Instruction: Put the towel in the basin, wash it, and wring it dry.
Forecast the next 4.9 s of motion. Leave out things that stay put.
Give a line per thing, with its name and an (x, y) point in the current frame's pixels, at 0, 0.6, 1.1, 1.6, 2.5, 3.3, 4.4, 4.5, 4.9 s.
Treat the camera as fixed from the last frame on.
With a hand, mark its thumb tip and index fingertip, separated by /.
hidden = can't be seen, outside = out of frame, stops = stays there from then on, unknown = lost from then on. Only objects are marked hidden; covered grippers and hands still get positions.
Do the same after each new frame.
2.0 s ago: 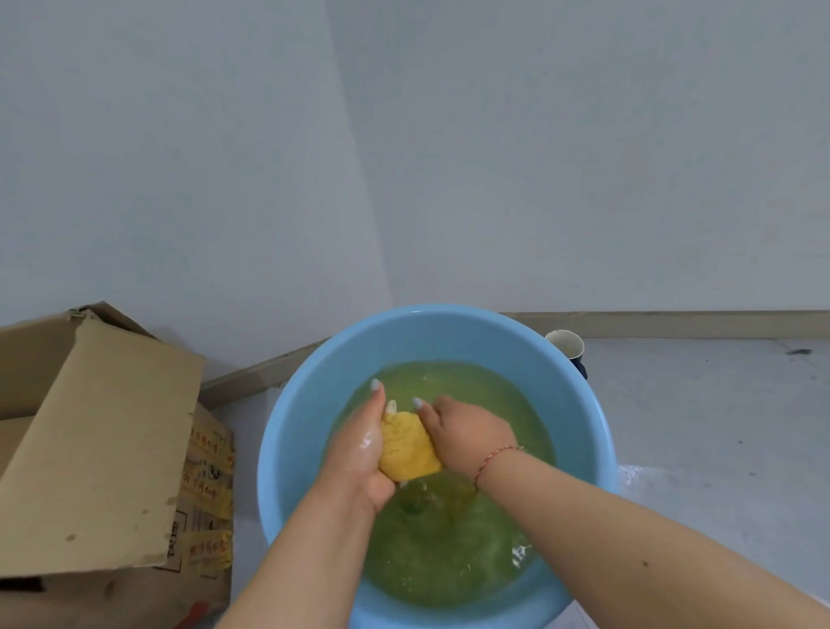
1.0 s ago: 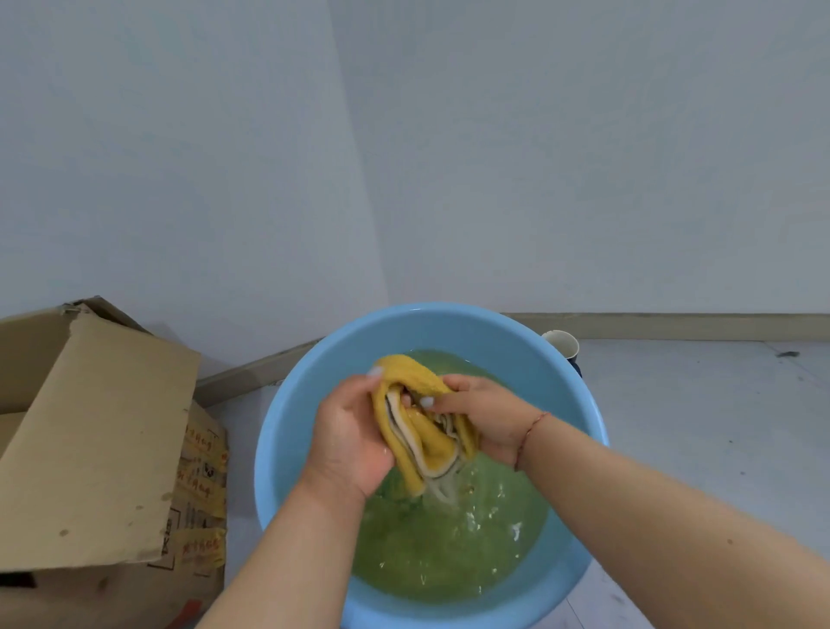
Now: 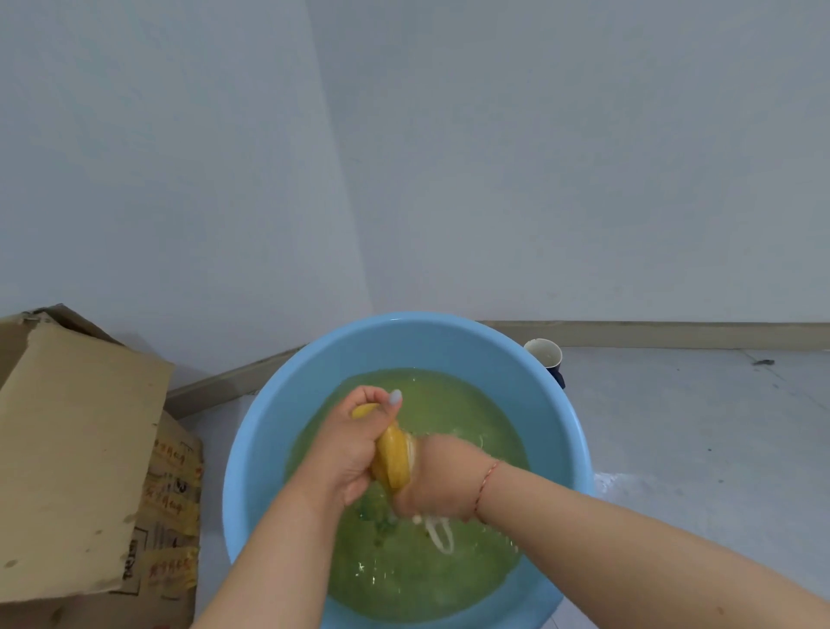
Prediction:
yellow towel with white trim: (393, 457) (399, 413) (398, 418) (417, 429) (406, 407) (422, 431) (393, 431) (396, 422) (414, 390)
left hand: (402, 394)/(390, 406) (378, 338)/(374, 338) (412, 349)/(427, 358) (406, 363)/(413, 384) (428, 362)/(413, 362) (415, 397)/(412, 397) (399, 339)/(428, 373) (400, 333)/(432, 365) (418, 295)/(450, 329)
right hand: (398, 504)/(406, 498) (379, 470)/(390, 461) (380, 469)/(393, 463) (401, 444)/(413, 439) (393, 444)/(402, 446) (402, 438)/(412, 434) (429, 344)/(424, 357) (423, 343)/(418, 352) (419, 342)/(456, 334)

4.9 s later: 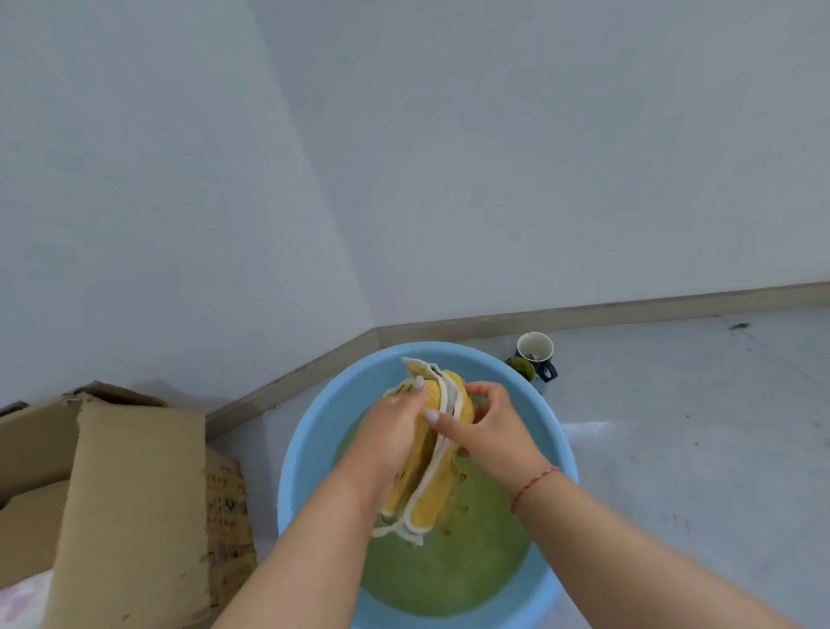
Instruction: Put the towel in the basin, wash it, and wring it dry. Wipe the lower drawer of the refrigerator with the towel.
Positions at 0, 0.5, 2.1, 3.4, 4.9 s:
yellow towel with white trim: (428, 454) (551, 341) hidden hidden hidden
left hand: (421, 372)/(452, 392) (516, 208)/(520, 244) unknown
right hand: (427, 413)/(457, 391) (631, 300)/(591, 315) unknown

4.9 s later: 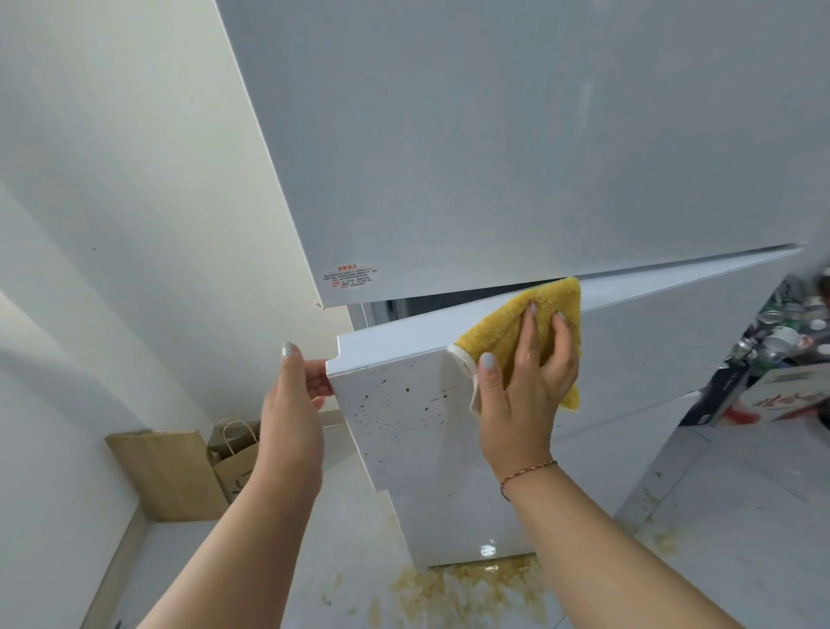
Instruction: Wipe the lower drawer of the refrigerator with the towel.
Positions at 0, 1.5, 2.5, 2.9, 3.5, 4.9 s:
yellow towel with white trim: (519, 335) (389, 343) (509, 359) (430, 324) hidden (649, 330)
white refrigerator middle door: (571, 366) (545, 345) stops
left hand: (283, 348)/(341, 367) (270, 315)/(317, 328) (323, 388)/(349, 400) (314, 421)/(343, 431) (333, 440)/(360, 448) (439, 421)/(465, 439)
right hand: (494, 347)/(531, 303) (371, 381)/(354, 337) (484, 388)/(471, 353) (399, 359)/(387, 318) unknown

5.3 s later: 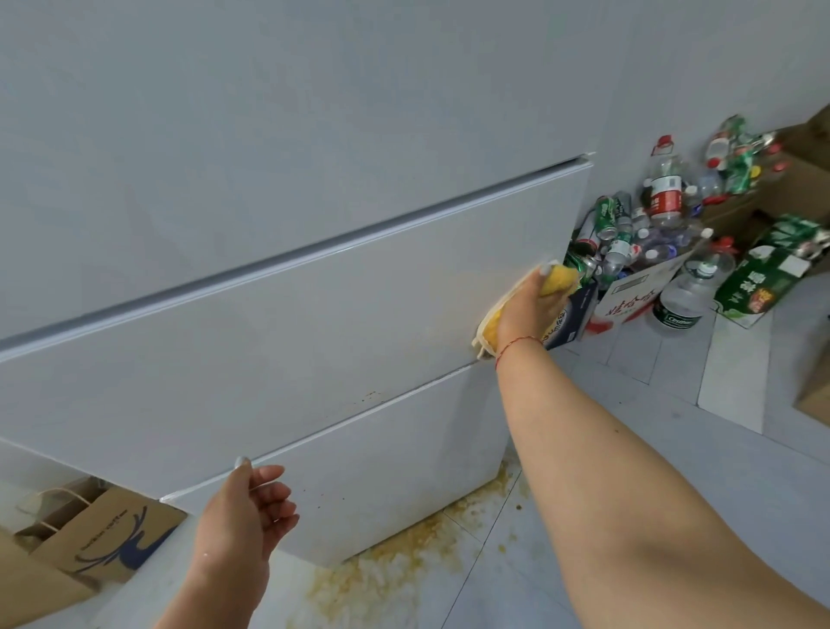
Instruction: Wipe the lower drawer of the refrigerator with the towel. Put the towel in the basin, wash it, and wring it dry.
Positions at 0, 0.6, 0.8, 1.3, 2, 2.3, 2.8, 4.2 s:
yellow towel with white trim: (523, 301) (388, 383) (344, 403) (187, 477) (122, 556) (260, 504) (344, 484) hidden
left hand: (249, 456)/(283, 471) (175, 517)/(215, 527) (123, 553)/(168, 563) outside (0, 585)/(99, 570) (136, 496)/(226, 498) (264, 481)/(296, 465) unknown
right hand: (548, 265)/(572, 280) (410, 342)/(427, 375) (363, 366)/(392, 392) (214, 434)/(258, 452) (166, 467)/(115, 494) (301, 412)/(246, 446) (378, 370)/(317, 406) unknown

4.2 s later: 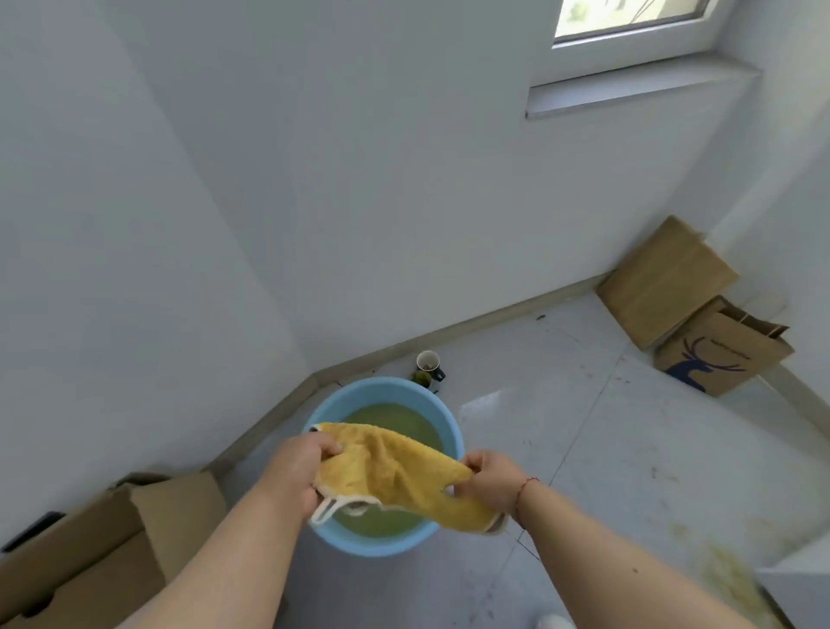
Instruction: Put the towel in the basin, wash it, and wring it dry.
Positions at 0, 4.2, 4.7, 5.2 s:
yellow towel with white trim: (399, 475) (374, 461) (345, 494) (363, 459)
left hand: (341, 460)/(350, 451) (348, 465)/(341, 466) unknown
right hand: (445, 491)/(451, 481) (393, 441)/(406, 429) (329, 506)/(345, 497) (370, 430)/(387, 449)

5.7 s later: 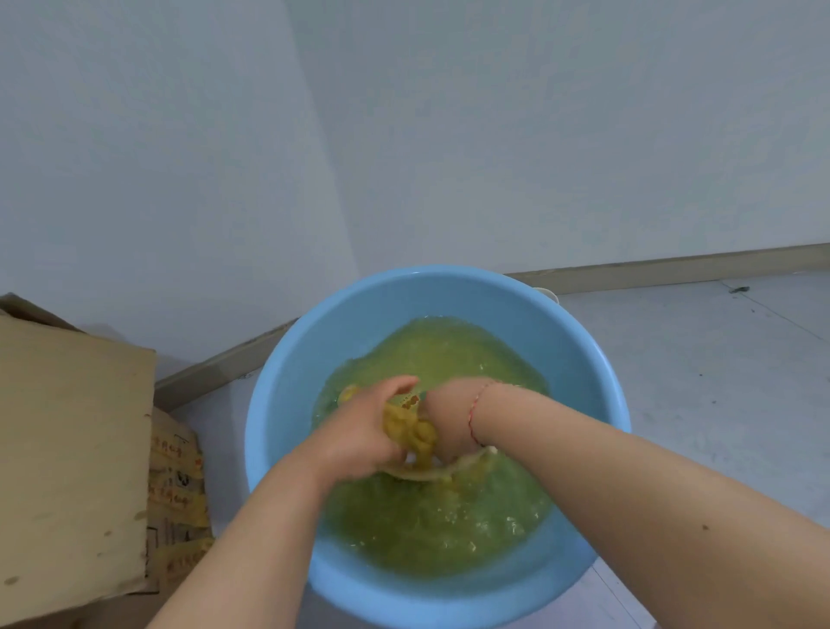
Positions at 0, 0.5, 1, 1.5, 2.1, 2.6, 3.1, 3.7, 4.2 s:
yellow towel with white trim: (410, 433) (408, 369) (426, 347) (400, 413) (410, 373) (401, 399) (396, 407) (425, 323) hidden
left hand: (416, 456)/(424, 386) (387, 346)/(399, 330) (366, 330)/(365, 330) (418, 355)/(404, 354) (368, 297)/(383, 308) (425, 335)/(409, 325) (390, 336)/(398, 360) (425, 185)/(387, 247) (443, 353)/(447, 361)
right hand: (432, 452)/(439, 437) (410, 350)/(407, 344) (402, 354)/(398, 363) (399, 450)/(412, 427) (378, 370)/(370, 400) (396, 440)/(402, 438) (383, 435)/(405, 406) (399, 342)/(396, 358) (407, 421)/(420, 422)

